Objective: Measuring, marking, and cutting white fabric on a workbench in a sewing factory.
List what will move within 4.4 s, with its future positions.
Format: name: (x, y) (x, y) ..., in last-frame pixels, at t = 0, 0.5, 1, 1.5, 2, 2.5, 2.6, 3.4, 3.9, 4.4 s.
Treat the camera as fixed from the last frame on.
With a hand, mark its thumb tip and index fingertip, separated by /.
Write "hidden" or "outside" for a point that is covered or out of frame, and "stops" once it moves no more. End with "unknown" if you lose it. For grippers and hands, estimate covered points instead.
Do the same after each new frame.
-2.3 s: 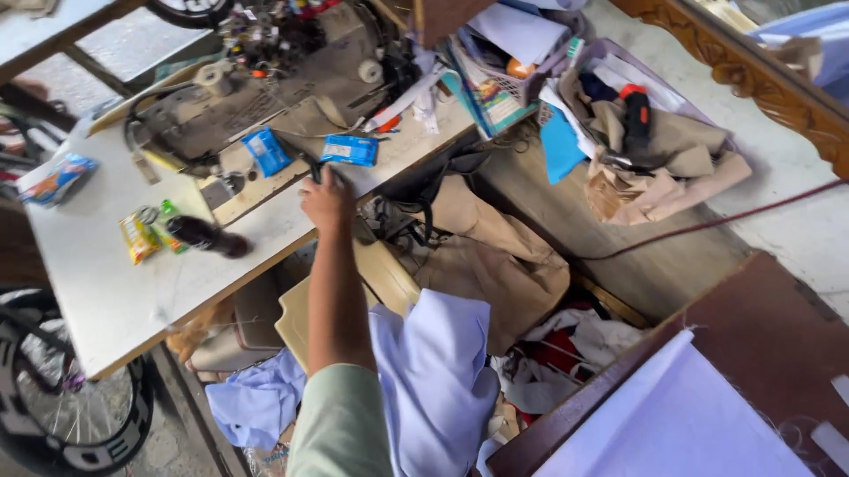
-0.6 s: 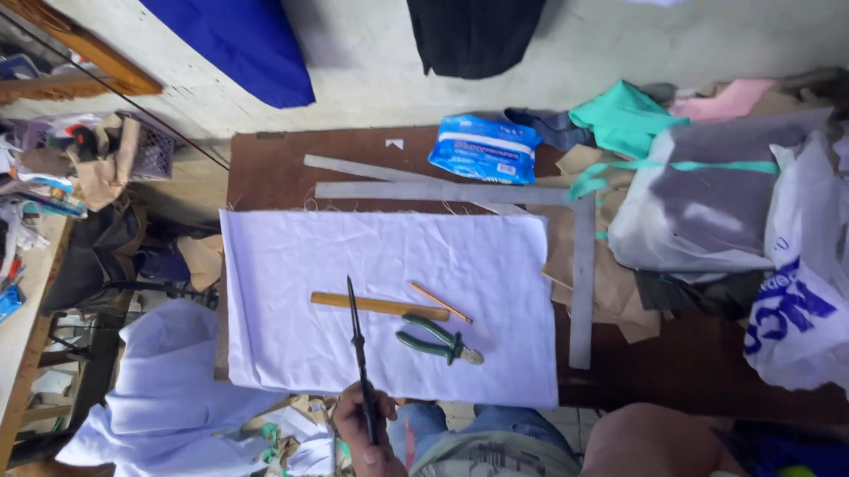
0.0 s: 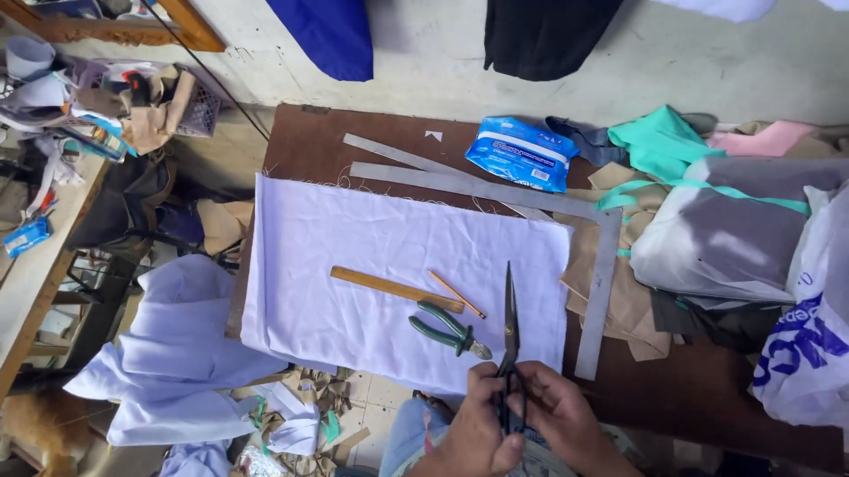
black tailor's scissors: (511, 355) (554, 353) (661, 399) (653, 354) (678, 330) (598, 208) (605, 195) (630, 269) (618, 250) (609, 235)
L-shaped metal ruler: (537, 201) (537, 201) (539, 188) (543, 195) (532, 188) (504, 178) (504, 175) (522, 187) stops
left hand: (517, 436)/(506, 383) (527, 341)/(524, 307) (539, 218)/(533, 199) (610, 270)/(592, 225) (530, 221)/(510, 212) (476, 175)/(456, 172) (478, 171)/(460, 170) (551, 246)/(516, 229) (555, 236)/(512, 225) (563, 232)/(512, 224)
right hand: (511, 398)/(507, 381) (542, 383)/(543, 364) (649, 431)/(645, 408) (658, 392)/(659, 357) (684, 367)/(672, 356) (595, 225)/(617, 210) (600, 215)/(620, 196) (630, 295)/(656, 293) (607, 263)/(639, 269) (618, 258)/(650, 245)

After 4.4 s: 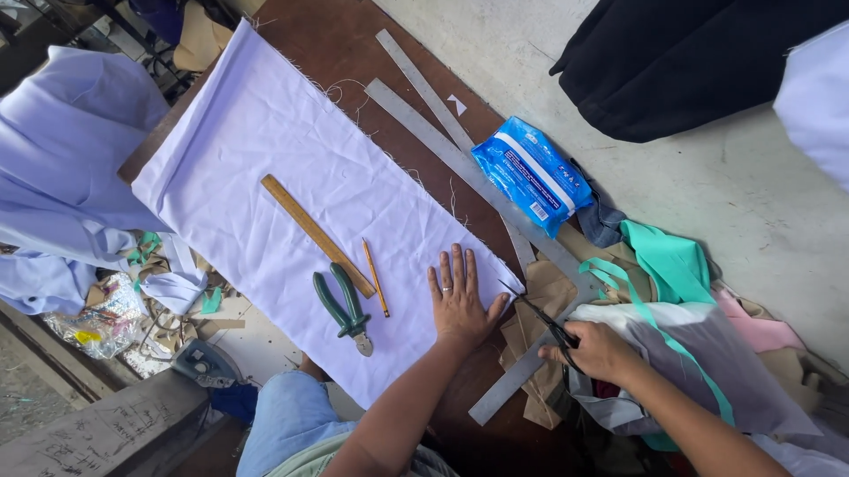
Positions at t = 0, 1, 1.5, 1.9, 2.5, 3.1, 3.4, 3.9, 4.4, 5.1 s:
black tailor's scissors: (547, 322) (542, 315) (530, 305) (521, 295) (502, 280) (480, 262) (473, 253) (454, 232) (442, 216) (415, 196)
left hand: (509, 293)/(469, 252) (516, 300)/(469, 252) (515, 301)/(469, 252) (515, 301)/(468, 252) (506, 300)/(465, 251) (507, 302)/(463, 252) (512, 301)/(462, 249) (504, 290)/(464, 252) (500, 289)/(467, 253) (486, 280)/(447, 238)
right hand: (539, 350)/(575, 356) (530, 341)/(567, 349) (518, 334)/(554, 341) (510, 320)/(543, 328) (495, 304)/(524, 313) (471, 286)/(498, 294) (467, 276)/(493, 284) (448, 252)/(476, 264) (434, 239)/(462, 247) (405, 216)/(438, 223)

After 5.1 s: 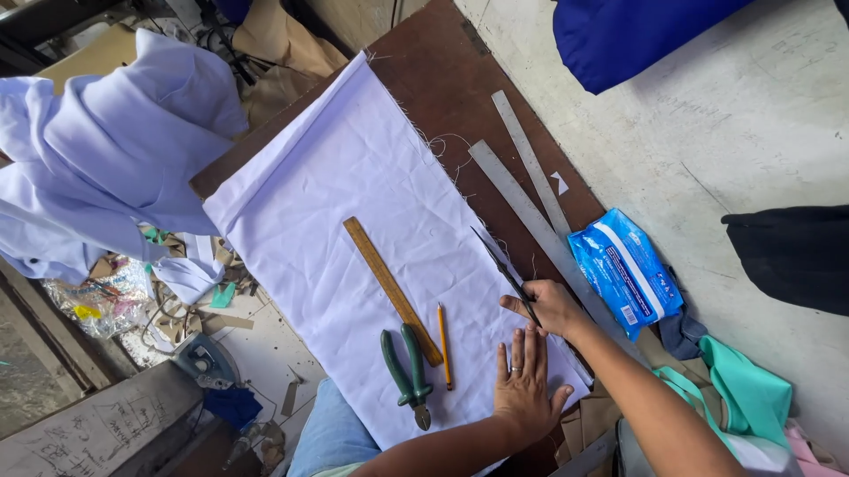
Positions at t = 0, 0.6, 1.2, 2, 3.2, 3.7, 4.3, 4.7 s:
black tailor's scissors: (511, 280) (497, 257) (478, 234) (464, 212) (447, 179) (426, 159) (415, 147) (401, 137)
left hand: (572, 385)/(541, 335) (496, 345)/(500, 322) (448, 213)/(410, 182) (453, 214)/(418, 176) stops
right hand: (498, 300)/(529, 312) (489, 282)/(505, 291) (464, 251)/(494, 271) (450, 229)/(478, 245) (437, 198)/(468, 209) (417, 179)/(449, 191) (406, 169)/(434, 178) (394, 159)/(424, 168)

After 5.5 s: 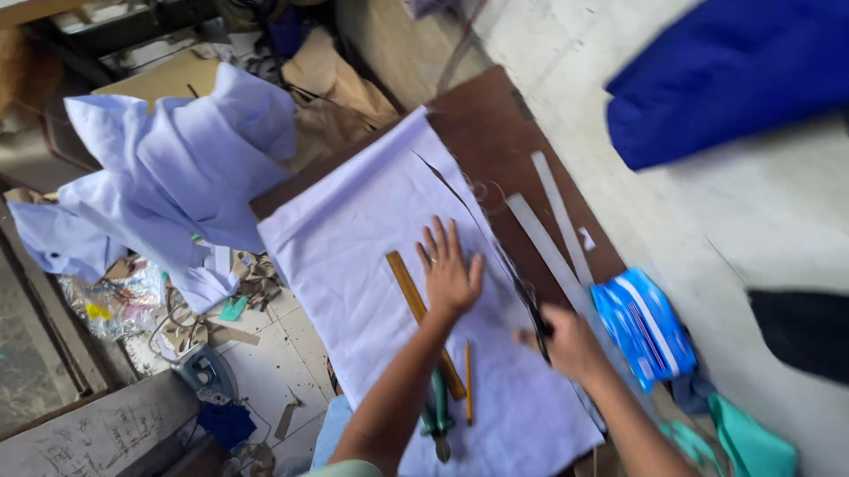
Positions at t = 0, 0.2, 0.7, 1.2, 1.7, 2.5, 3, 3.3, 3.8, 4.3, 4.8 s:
black tailor's scissors: (529, 305) (582, 470) outside outside outside (571, 464) (556, 446) (547, 428) (530, 404) (521, 387) (507, 363)
left hand: (480, 254)/(451, 220) (497, 301)/(485, 271) outside/(546, 463) outside/(544, 464) outside/(546, 466) outside/(545, 463) outside/(542, 469) outside/(542, 463) outside/(540, 460) outside/(541, 458) outside/(539, 455)
right hand: (513, 337)/(544, 338) outside outside outside outside outside (542, 468)/outside (536, 451)/(553, 468) (527, 424)/(526, 433) (515, 406)/(531, 416) (498, 383)/(514, 395)

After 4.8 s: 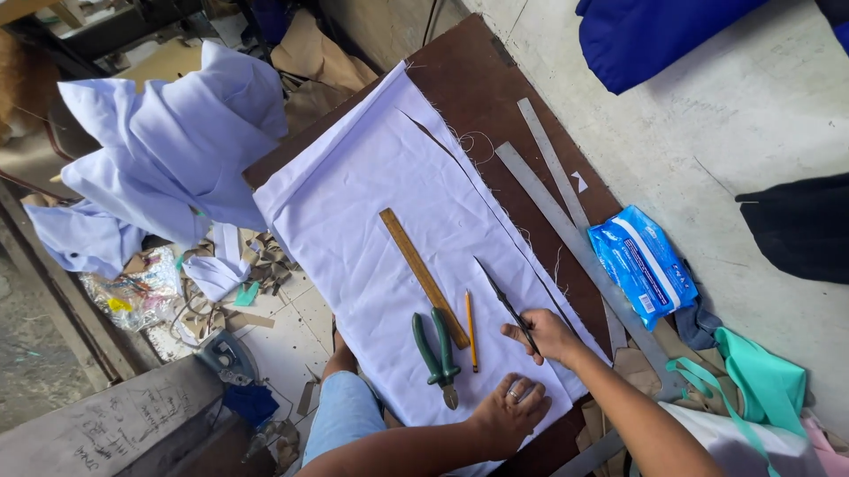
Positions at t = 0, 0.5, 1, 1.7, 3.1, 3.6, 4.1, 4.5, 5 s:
black tailor's scissors: (509, 309) (491, 289) (476, 263) (453, 231) (421, 190) (415, 172) (407, 153) (399, 140) (393, 135)
left hand: (527, 433)/(549, 399) (437, 299)/(434, 280) (431, 227)/(407, 180) (432, 226)/(407, 177) (420, 221)/(403, 169) (422, 219)/(403, 169) (420, 210)/(400, 167) (419, 211)/(396, 164) (416, 210)/(392, 165)
right hand: (502, 328)/(518, 338) (475, 304)/(502, 320) (462, 281)/(487, 296) (438, 252)/(462, 266) (404, 200)/(422, 225) (400, 185)/(416, 208) (395, 167)/(404, 185) (387, 149)/(400, 171) (380, 147)/(394, 168)

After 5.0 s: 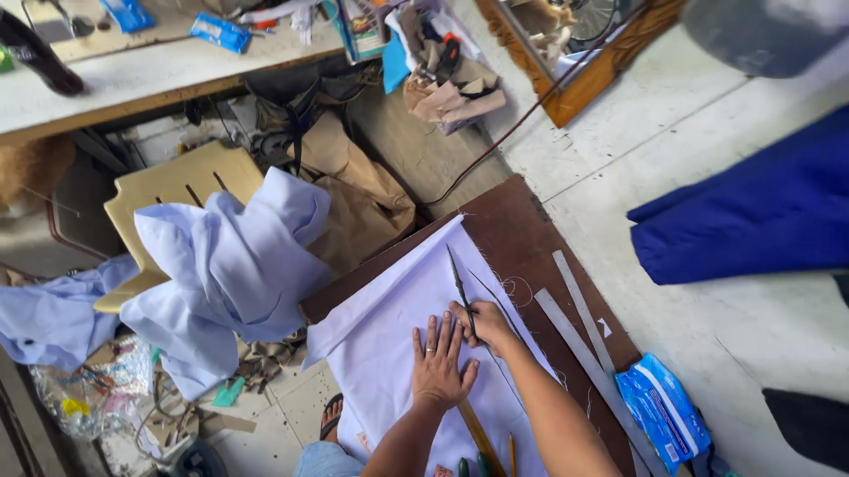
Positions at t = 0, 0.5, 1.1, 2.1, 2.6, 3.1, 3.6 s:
black tailor's scissors: (462, 291) outside outside outside outside outside outside
left hand: (478, 362)/(460, 319) (524, 425)/(536, 400) outside outside unknown
right hand: (449, 302)/(460, 321) outside outside outside outside outside outside

